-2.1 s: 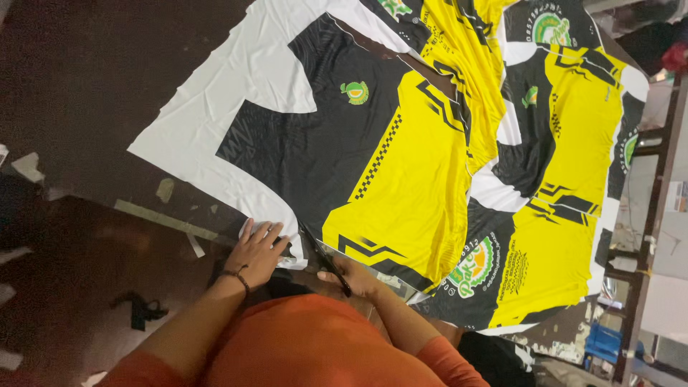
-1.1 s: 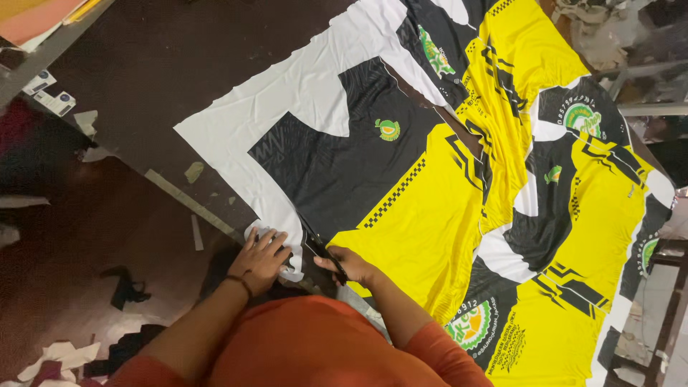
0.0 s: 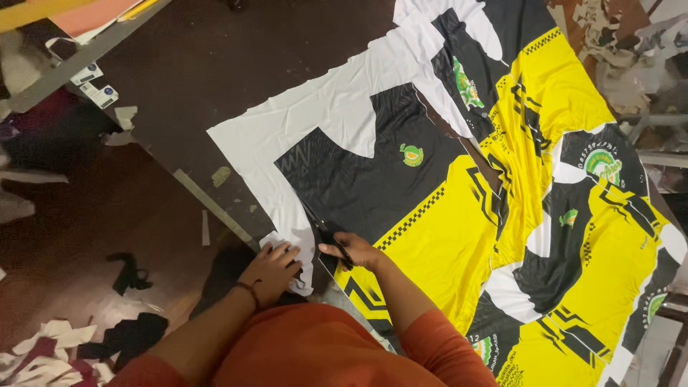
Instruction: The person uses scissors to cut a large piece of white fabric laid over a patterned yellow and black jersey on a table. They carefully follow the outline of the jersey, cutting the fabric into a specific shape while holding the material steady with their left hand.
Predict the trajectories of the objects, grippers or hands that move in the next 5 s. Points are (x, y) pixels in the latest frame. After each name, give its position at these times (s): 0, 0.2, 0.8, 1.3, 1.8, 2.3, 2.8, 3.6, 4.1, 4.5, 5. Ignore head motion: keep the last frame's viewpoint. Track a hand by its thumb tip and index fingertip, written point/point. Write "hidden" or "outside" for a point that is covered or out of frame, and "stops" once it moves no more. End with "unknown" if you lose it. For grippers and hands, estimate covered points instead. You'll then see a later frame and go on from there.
black scissors: (331, 239) (327, 232) (322, 223) (318, 219) (315, 217) (402, 283) (297, 283) (227, 254) (235, 252) (245, 240) (253, 228)
large white fabric sheet with yellow and black prints: (532, 199) (531, 195) (527, 192) (527, 190) (532, 187) (550, 209) (535, 230) (344, 119) stops
left hand: (295, 280)/(302, 263) (298, 280)/(301, 264) (294, 280)/(298, 264) (294, 282)/(297, 266) (290, 264)/(287, 259) (261, 208)/(275, 182) (242, 208)/(265, 205) (218, 199)/(244, 203) (216, 199)/(242, 203) (215, 197)/(242, 203) (212, 194)/(239, 199)
right hand: (313, 245)/(331, 251) (310, 241)/(328, 245) (307, 229)/(323, 236) (303, 226)/(320, 232) (301, 231)/(318, 231) (388, 294)/(405, 297) (274, 292)/(290, 307) (207, 246)/(207, 265) (213, 243)/(214, 264) (223, 231)/(223, 252) (236, 220)/(235, 241)

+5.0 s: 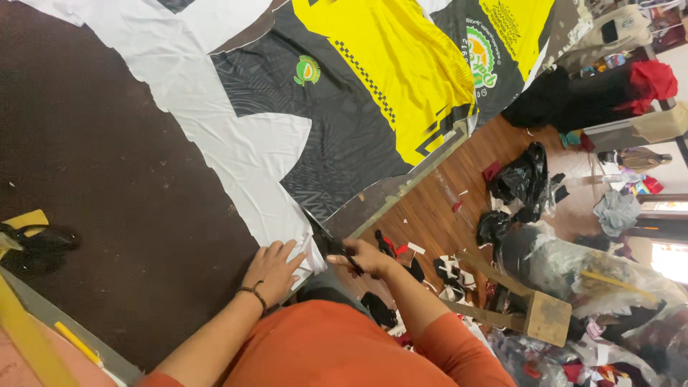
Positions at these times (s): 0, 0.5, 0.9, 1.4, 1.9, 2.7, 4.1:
black scissors: (335, 245) (328, 235) (319, 231) (266, 236) (251, 221) (240, 219) (237, 213)
large white fabric sheet with yellow and black prints: (220, 134) (217, 135) (220, 138) (190, 91) (185, 91) (190, 81) (186, 79)
left hand: (297, 278)/(304, 255) (295, 280)/(300, 258) (294, 283)/(298, 261) (236, 208)/(236, 175) (232, 201)/(228, 167) stops
right hand: (328, 261)/(343, 261) (316, 248)/(332, 249) (307, 244)/(321, 245) (255, 243)/(254, 261) (239, 220)/(235, 239) (225, 216)/(221, 236) (227, 204)/(220, 224)

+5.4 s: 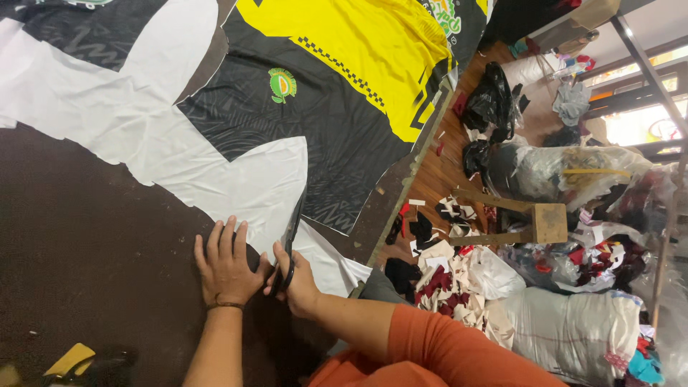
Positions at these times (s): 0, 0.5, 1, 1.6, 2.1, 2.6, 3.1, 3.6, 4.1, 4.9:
black scissors: (288, 247) (295, 235) (304, 228) (316, 214) (318, 206) (319, 201) (328, 201) (356, 149) (352, 130) (347, 127)
large white fabric sheet with yellow and black prints: (172, 145) (168, 138) (171, 140) (166, 138) (163, 139) (162, 137) (171, 143) (165, 9) outside outside
left hand: (264, 249)/(245, 223) (261, 254)/(245, 223) (263, 251)/(245, 224) (261, 252)/(244, 224) (260, 253)/(243, 225) (260, 251)/(244, 224) (260, 253)/(245, 225) (319, 174)/(304, 157) (318, 171)/(297, 162) (322, 176)/(300, 166)
right hand: (278, 242)/(277, 264) (282, 234)/(285, 255) (289, 229)/(299, 249) (301, 215)/(310, 232) (304, 206)/(309, 220) (304, 201)/(318, 218) (316, 200)/(319, 213) (362, 161)/(374, 158) (361, 145)/(371, 137) (356, 141)/(364, 130)

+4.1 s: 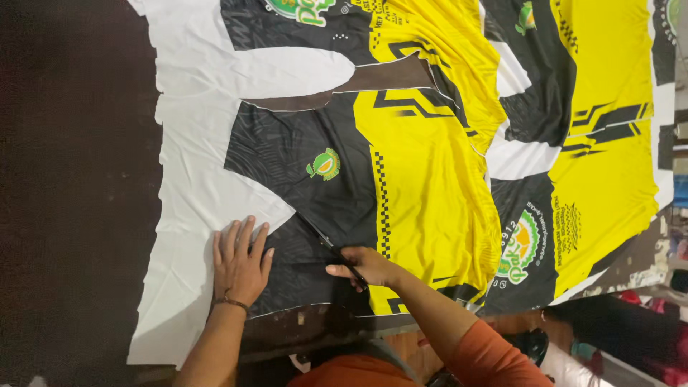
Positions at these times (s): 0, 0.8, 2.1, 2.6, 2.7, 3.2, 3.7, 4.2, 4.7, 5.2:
black scissors: (337, 253) (334, 246) (329, 238) (318, 226) (317, 225) (311, 216) (302, 207) (288, 199) (285, 209) (226, 243)
large white fabric sheet with yellow and black prints: (462, 70) (428, 44) (420, 38) (415, 34) (415, 34) (410, 30) (410, 26) (405, 25) (405, 20) (411, 22)
left hand: (274, 249)/(268, 225) (269, 256)/(265, 230) (268, 255)/(263, 230) (266, 256)/(261, 231) (265, 256)/(261, 231) (264, 257)/(260, 232) (265, 256)/(258, 232) (261, 257)/(253, 233) (266, 266)/(248, 234) (186, 186)/(190, 147)
right hand: (327, 272)/(345, 275) (326, 264)/(344, 265) (315, 251)/(336, 250) (307, 241)/(329, 238) (306, 239)/(327, 237) (301, 233)/(324, 227) (293, 224)/(316, 217) (280, 218)/(303, 209) (268, 225)/(292, 220) (210, 254)/(224, 267)

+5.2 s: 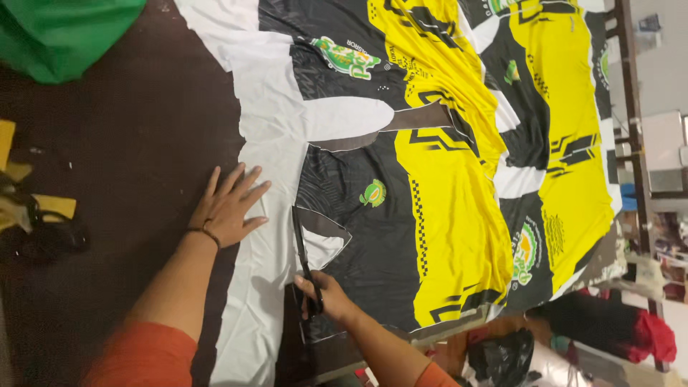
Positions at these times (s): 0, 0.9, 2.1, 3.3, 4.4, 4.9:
black scissors: (305, 267) (282, 254) (287, 236) (285, 211) (424, 268) (449, 350)
yellow and black jersey front panel: (406, 231) (406, 231) (406, 231) (406, 231) (406, 231) (292, 324)
large white fabric sheet with yellow and black prints: (468, 86) (458, 89) (466, 84) (459, 78) (503, 109) (503, 109)
left hand: (265, 218)/(269, 182) (258, 219)/(257, 179) (269, 182)/(275, 144) (264, 179)/(270, 140) (283, 210)/(290, 179) (248, 316)/(246, 277)
right hand: (296, 278)/(302, 289) (265, 253)/(276, 274) (267, 237)/(275, 256) (266, 208)/(274, 230) (409, 292)/(423, 287) (386, 358)/(372, 342)

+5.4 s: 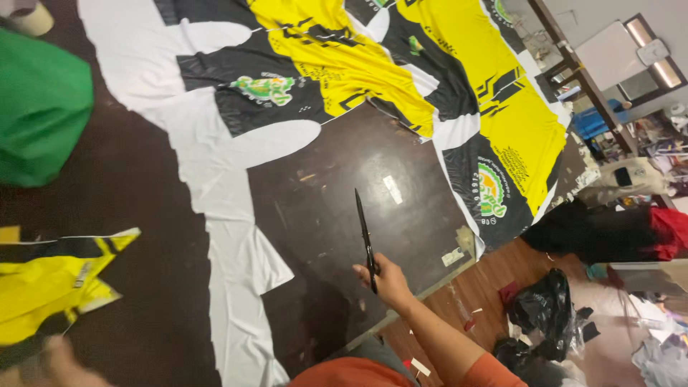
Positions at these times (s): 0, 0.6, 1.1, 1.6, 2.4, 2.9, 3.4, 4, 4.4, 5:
black scissors: (367, 243) (477, 226) (483, 238) (492, 249) (506, 253) (498, 261) (487, 263) (485, 253) (481, 248) (480, 233)
large white fabric sheet with yellow and black prints: (376, 75) (412, 93) (383, 122) (399, 144) (439, 154) (463, 160) (462, 159) (459, 156) (457, 155) (454, 152)
left hand: (109, 298)/(60, 298) (257, 222)/(245, 207) unknown
right hand: (357, 265)/(368, 271) (474, 236)/(478, 233) (493, 251)/(493, 244) (498, 269)/(501, 261) (508, 262)/(503, 261) (500, 272)/(505, 278) (487, 278)/(495, 283) (482, 265)/(490, 271) (479, 259)/(485, 265) (476, 240)/(480, 249)

